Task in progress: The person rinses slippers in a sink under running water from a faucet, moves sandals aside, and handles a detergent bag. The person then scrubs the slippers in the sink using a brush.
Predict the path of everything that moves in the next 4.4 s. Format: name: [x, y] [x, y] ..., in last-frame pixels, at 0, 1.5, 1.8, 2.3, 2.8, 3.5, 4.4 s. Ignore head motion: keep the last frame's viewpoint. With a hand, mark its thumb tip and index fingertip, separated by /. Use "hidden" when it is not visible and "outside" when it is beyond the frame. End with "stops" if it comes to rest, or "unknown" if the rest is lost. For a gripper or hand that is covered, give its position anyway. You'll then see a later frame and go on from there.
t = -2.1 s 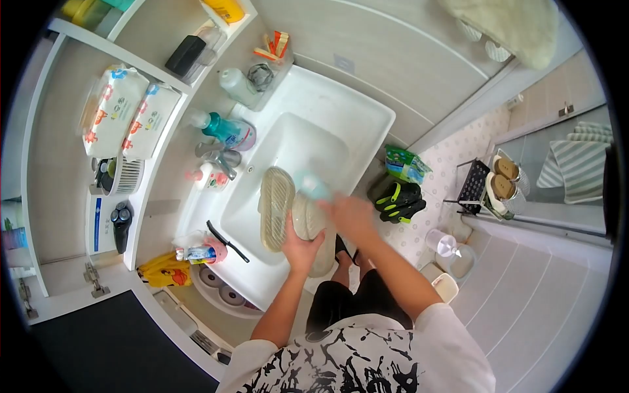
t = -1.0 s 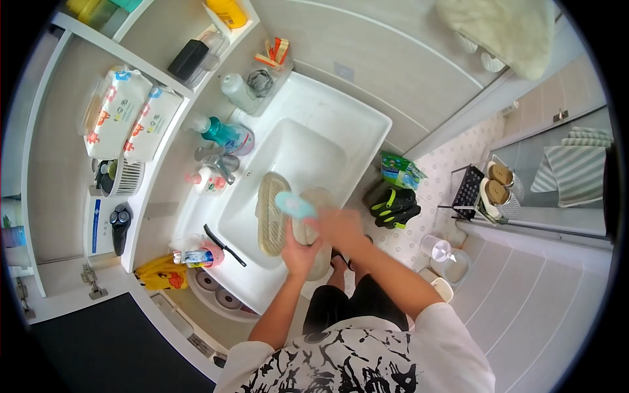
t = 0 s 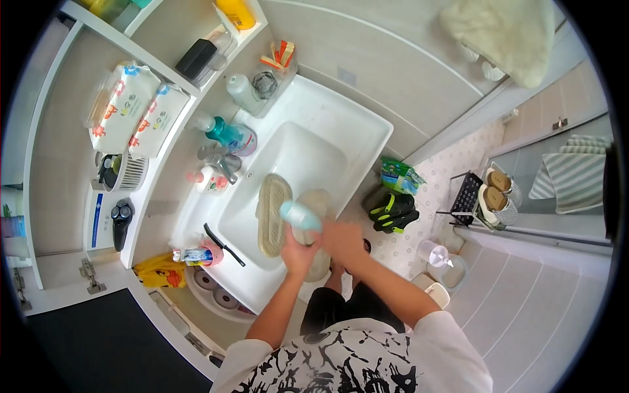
light blue scrub brush: [302, 217] [338, 191] [337, 219] [328, 232] [329, 232] [324, 201] [327, 196]
left hand: [320, 240]/[294, 220] [320, 239]/[290, 217] [321, 237]/[290, 216] [319, 234]/[289, 213] [317, 232]/[286, 214] [318, 231]/[286, 213] [307, 241]/[284, 228]
right hand: [311, 234]/[328, 228] [342, 207]/[357, 213] [341, 236]/[351, 242] [330, 246]/[344, 251] [333, 247]/[345, 250] [328, 218]/[343, 223] [329, 212]/[346, 217]

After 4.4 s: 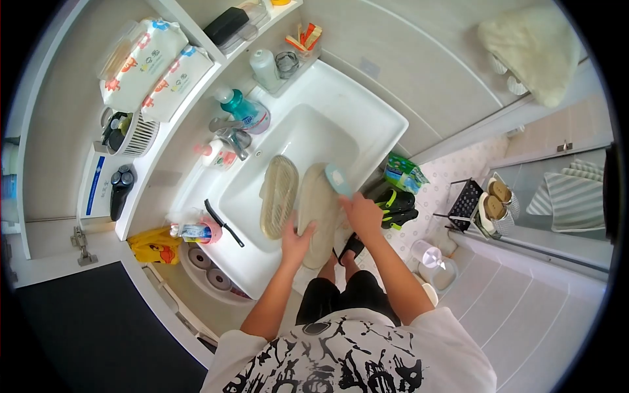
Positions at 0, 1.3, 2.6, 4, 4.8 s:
beige slipper: [319, 214] [314, 205] [313, 198] [308, 193] [321, 208]
light blue scrub brush: [339, 183] [330, 229] [326, 209] [320, 200] [323, 190]
left hand: [314, 226]/[291, 211] [304, 224]/[319, 218] [289, 223]/[316, 201] [288, 215]/[314, 194] [292, 231]/[321, 220]
right hand: [341, 198]/[355, 205] [334, 246]/[345, 253] [332, 230]/[348, 235] [326, 223]/[342, 225] [330, 213]/[349, 212]

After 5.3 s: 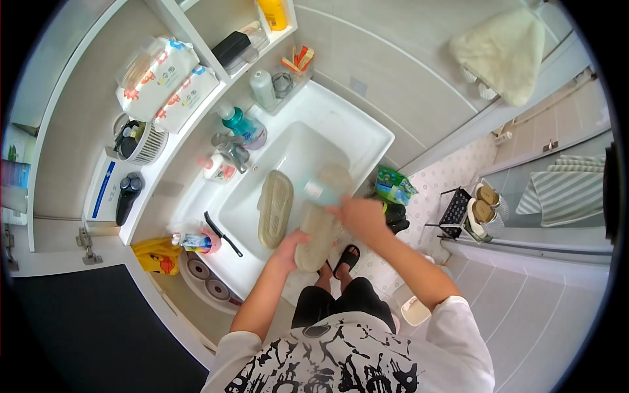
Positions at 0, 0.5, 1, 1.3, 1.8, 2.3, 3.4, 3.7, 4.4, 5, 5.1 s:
beige slipper: [321, 218] [318, 211] [315, 221] [318, 212] [306, 213] [306, 213] [307, 201] [306, 205] [306, 205] [306, 194] [301, 197]
light blue scrub brush: [322, 194] [306, 224] [324, 197] [307, 228] [321, 198] [336, 174] [309, 219] [337, 167] [334, 177] [313, 204] [301, 231]
left hand: [306, 239]/[324, 229] [305, 239]/[311, 224] [304, 248]/[311, 230] [304, 246]/[308, 226] [302, 250]/[303, 226] [301, 254]/[303, 231] [300, 253]/[303, 227] [302, 250]/[304, 223] stops
right hand: [328, 209]/[348, 207] [323, 236]/[342, 233] [335, 214]/[354, 213] [324, 238]/[343, 234] [334, 215]/[354, 217] [344, 192]/[360, 194] [324, 234]/[345, 232] [343, 189]/[362, 191] [343, 198]/[361, 199] [324, 224]/[346, 224] [312, 247]/[333, 242]

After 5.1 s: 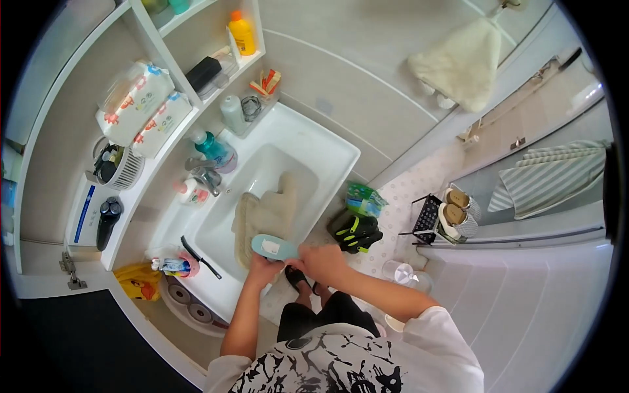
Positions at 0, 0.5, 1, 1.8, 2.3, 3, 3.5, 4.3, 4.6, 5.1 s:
beige slipper: [274, 216] [276, 217] [287, 235] [277, 225] [266, 214] [277, 219] [278, 220] [284, 226] stops
light blue scrub brush: [276, 249] [284, 227] [298, 197] [293, 203] [282, 245] [300, 177] [294, 187] [268, 211] [275, 199] [270, 209]
left hand: [282, 265]/[279, 242] [282, 267]/[278, 245] [279, 268]/[288, 242] [257, 260]/[280, 232] [252, 248]/[271, 223] [275, 262]/[291, 226] [277, 264]/[287, 230] [274, 272]/[284, 241] stops
right hand: [289, 262]/[308, 256] [296, 241]/[316, 237] [303, 221]/[324, 216] [301, 226]/[320, 223] [290, 266]/[309, 262] [304, 202]/[319, 208] [299, 210]/[315, 216] [286, 220]/[305, 223] [286, 217]/[304, 220] [283, 227]/[305, 229]

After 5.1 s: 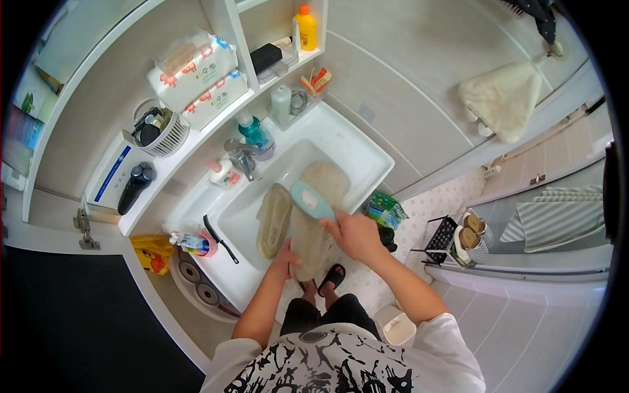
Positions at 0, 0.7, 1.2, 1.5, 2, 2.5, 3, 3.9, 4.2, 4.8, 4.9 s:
beige slipper: [316, 222] [296, 199] [302, 197] [308, 200] [313, 204] [312, 201] stops
light blue scrub brush: [313, 201] [308, 251] [315, 238] [313, 240] [323, 223] [333, 211] [316, 230] [324, 224] [313, 238] [323, 228] [309, 247]
left hand: [297, 263]/[313, 237] [274, 221]/[307, 204] [285, 213]/[313, 202] [291, 211]/[320, 203] [293, 213]/[320, 205] [292, 211]/[316, 205] [293, 211]/[318, 205] [291, 209]/[318, 204] [294, 212]/[321, 208] [289, 208]/[315, 200] [289, 208]/[318, 202]
right hand: [324, 221]/[342, 226] [315, 269]/[332, 265] [323, 257]/[341, 258] [323, 258]/[341, 259] [329, 238]/[346, 242] [337, 229]/[352, 235] [322, 249]/[334, 256] [329, 242]/[346, 246] [320, 256]/[335, 255] [328, 247]/[346, 247] [321, 260]/[338, 259]

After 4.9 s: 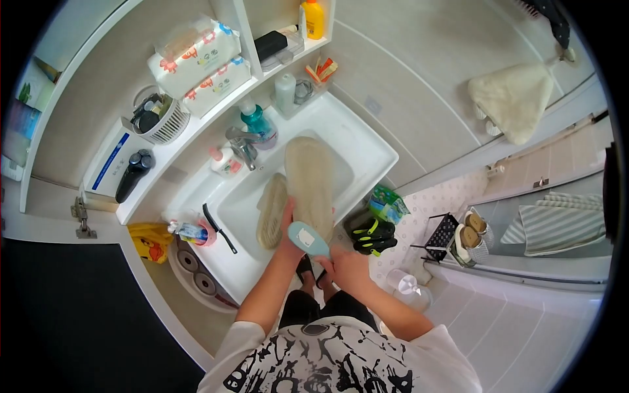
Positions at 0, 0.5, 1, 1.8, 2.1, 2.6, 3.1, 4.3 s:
beige slipper: [311, 191] [310, 197] [312, 195] [310, 196] [304, 193] [301, 188] [293, 192] [322, 202]
light blue scrub brush: [309, 240] [333, 225] [336, 229] [321, 240] [338, 229] [327, 222] [320, 245] [333, 213]
left hand: [289, 199]/[320, 193] [287, 199]/[315, 192] [289, 194]/[320, 187] [291, 193]/[320, 187] [291, 190]/[314, 184] [306, 191]/[313, 191] [290, 206]/[301, 205] [311, 217]/[301, 212]
right hand: [320, 253]/[338, 253] [335, 242]/[352, 241] [338, 249]/[353, 251] [325, 259]/[342, 261] [340, 249]/[356, 253] [329, 243]/[345, 247] [322, 266]/[341, 264] [341, 231]/[358, 225]

